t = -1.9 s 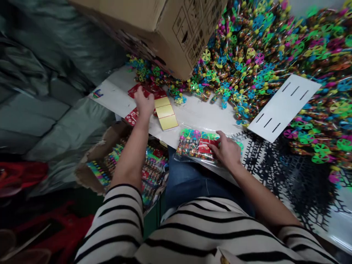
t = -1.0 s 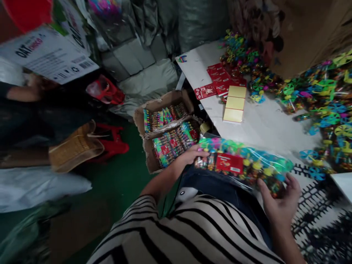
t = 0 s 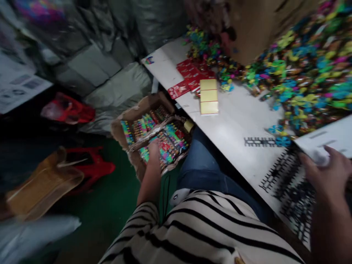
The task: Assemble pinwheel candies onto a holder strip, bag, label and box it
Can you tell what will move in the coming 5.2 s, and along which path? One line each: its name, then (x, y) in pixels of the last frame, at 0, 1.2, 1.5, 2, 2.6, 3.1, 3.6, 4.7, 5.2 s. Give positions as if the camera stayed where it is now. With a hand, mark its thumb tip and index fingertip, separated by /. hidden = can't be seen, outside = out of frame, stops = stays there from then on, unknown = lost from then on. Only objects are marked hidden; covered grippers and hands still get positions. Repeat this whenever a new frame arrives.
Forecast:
black plastic holder strip: (263, 142) (322, 127) (338, 124) (290, 133) (257, 112) (256, 110) (260, 112) stops
black plastic holder strip: (277, 169) (277, 169) (308, 157) (346, 170) (351, 152) stops
white slotted card: (330, 141) outside stops
green pinwheel candy: hidden hidden hidden hidden (292, 117) (263, 142) (253, 140) (292, 142) (248, 135)
blue pinwheel candy: hidden hidden hidden hidden hidden hidden hidden (262, 120) (240, 133)
right hand: (296, 152)/(317, 144) (292, 142)/(298, 132) (307, 142)/(324, 133) (308, 146)/(320, 137) (312, 118)/(305, 110) (265, 145)/(264, 144) (256, 145)/(256, 142) (292, 141)/(293, 141) (249, 136)/(249, 134)

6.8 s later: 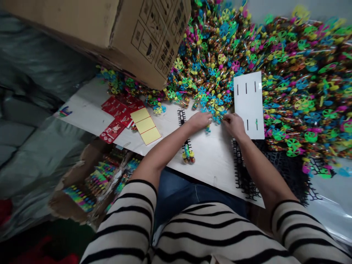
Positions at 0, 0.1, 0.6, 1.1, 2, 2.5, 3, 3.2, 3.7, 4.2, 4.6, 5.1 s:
blue pinwheel candy: (209, 125) (210, 117) (170, 135) (178, 149) (184, 152) (184, 153) (184, 153) (184, 153) (184, 153) hidden hidden hidden
blue pinwheel candy: (221, 117) (224, 117) (231, 117) (205, 143) (190, 151) (191, 152) (191, 152) (191, 152) (191, 152) hidden hidden hidden
green and pink pinwheel candy: hidden hidden hidden hidden hidden hidden (219, 83) (211, 107) (199, 136) (196, 145) (196, 147) (193, 146)
blue and pink pinwheel candy: hidden hidden hidden hidden hidden hidden (176, 98) (181, 100) (175, 142) (183, 148) (183, 151) (185, 150)
left hand: (209, 121)/(210, 122) (206, 118)/(208, 118) (175, 137)/(173, 135) (183, 150)/(182, 148) (184, 153)/(189, 148) (174, 127)/(178, 124) (176, 94)/(179, 94) (179, 96)/(181, 94) (177, 146)/(177, 138) (183, 150)/(187, 145) stops
right hand: (224, 120)/(223, 117) (226, 119)/(225, 116) (232, 116)/(231, 117) (202, 143)/(206, 138) (192, 154)/(185, 152) (212, 100)/(208, 101) (214, 87)/(213, 83) (210, 108)/(209, 108) (196, 140)/(198, 137) (192, 150)/(194, 146) (195, 152)/(195, 148) (190, 153)/(196, 149)

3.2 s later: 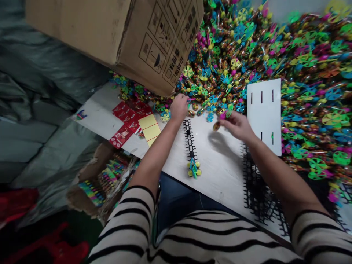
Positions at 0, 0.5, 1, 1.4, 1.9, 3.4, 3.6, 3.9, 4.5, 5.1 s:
green and pink pinwheel candy: (222, 119) (207, 149) (203, 157) (203, 159) (200, 159) (199, 156) (199, 156) (199, 156) (199, 156) hidden
blue and pink pinwheel candy: (189, 107) (181, 153) (190, 160) (189, 163) (191, 162) (192, 157) (192, 157) (192, 157) (192, 157) hidden
green and pink pinwheel candy: hidden hidden hidden hidden hidden hidden (238, 104) (246, 113) (261, 107) (200, 150)
green and pink pinwheel candy: hidden hidden hidden hidden hidden hidden hidden hidden (239, 69) (190, 152)
left hand: (187, 103)/(190, 102) (183, 158)/(183, 149) (189, 163)/(194, 157) (189, 167)/(194, 160) (190, 164)/(195, 158) (181, 145)/(186, 137) (191, 121)/(195, 117) (228, 79)/(232, 79) (236, 67)/(238, 66) (188, 155)/(193, 150)
right hand: (220, 121)/(220, 119) (203, 154)/(205, 149) (199, 163)/(201, 159) (202, 167)/(202, 161) (196, 168)/(203, 163) (242, 101)/(238, 104) (237, 103)/(238, 109) (246, 113)/(247, 110) (257, 114)/(253, 111) (201, 154)/(197, 152)

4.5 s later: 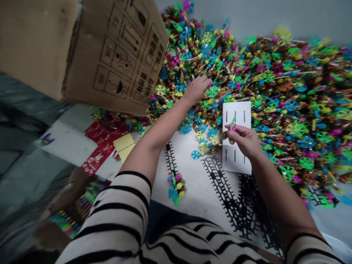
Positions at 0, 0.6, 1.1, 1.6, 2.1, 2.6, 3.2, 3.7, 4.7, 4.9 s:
green and pink pinwheel candy: (230, 128) (179, 173) (177, 175) (177, 175) (177, 175) (177, 175) (177, 175) (177, 175) hidden hidden
green and pink pinwheel candy: (211, 89) (169, 176) (171, 176) (170, 177) (170, 177) (170, 177) (170, 177) (170, 177) hidden hidden
blue and yellow pinwheel candy: hidden hidden hidden (214, 143) (230, 137) (224, 146) (205, 166) (189, 165) (181, 172) (180, 174)
blue and yellow pinwheel candy: hidden hidden hidden hidden hidden (192, 124) (181, 122) (151, 165) (172, 173) (171, 175)
left hand: (207, 88)/(210, 86) (166, 180)/(172, 173) (171, 178)/(175, 173) (175, 147)/(180, 144) (189, 115)/(195, 111) (188, 128)/(194, 126) (187, 122)/(186, 120) (154, 160)/(153, 158) (170, 176)/(174, 169) (170, 178)/(175, 172)
right hand: (226, 136)/(224, 132) (178, 179)/(175, 177) (174, 181)/(169, 177) (217, 147)/(215, 147) (226, 142)/(227, 136) (221, 151)/(221, 144) (203, 167)/(205, 159) (186, 170)/(189, 164) (179, 178)/(180, 172) (179, 181)/(181, 174)

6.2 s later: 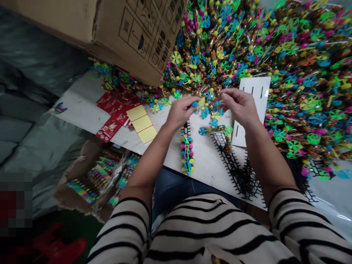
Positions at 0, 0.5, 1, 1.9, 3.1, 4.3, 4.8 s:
yellow and blue pinwheel candy: (197, 104) (171, 130) (181, 135) (183, 138) (181, 137) hidden hidden
yellow pinwheel candy: (221, 100) (219, 106) (197, 132) (189, 137) (188, 137) hidden hidden
green and yellow pinwheel candy: (228, 137) (228, 137) (228, 137) (228, 137) (234, 132) (187, 130) (188, 131)
blue and yellow pinwheel candy: (208, 131) (208, 131) hidden hidden hidden (181, 130) (181, 131)
left hand: (197, 109)/(201, 103) (176, 132)/(176, 127) (181, 138)/(183, 132) (180, 140)/(184, 134) unknown
right hand: (217, 102)/(215, 99) (220, 107)/(220, 105) (195, 131)/(199, 131) (186, 140)/(186, 138) (231, 135)/(235, 128) (188, 132)/(187, 129) (209, 116)/(206, 116)

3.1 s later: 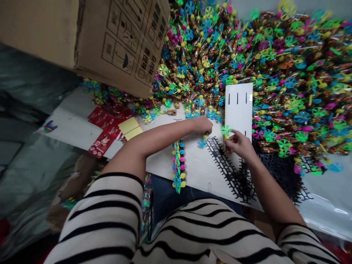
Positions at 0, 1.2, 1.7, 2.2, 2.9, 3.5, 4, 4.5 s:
green and yellow pinwheel candy: (227, 137) (181, 139) (182, 139) (182, 139) hidden hidden hidden hidden
green and yellow pinwheel candy: hidden hidden (186, 106) (167, 111) (174, 135) (175, 137) (174, 130) (173, 125)
blue and yellow pinwheel candy: hidden hidden (198, 119) (195, 124) (190, 134) (185, 135) (181, 129) (179, 125)
right hand: (223, 140)/(227, 133) (181, 141)/(181, 138) (202, 122)/(199, 123) unknown

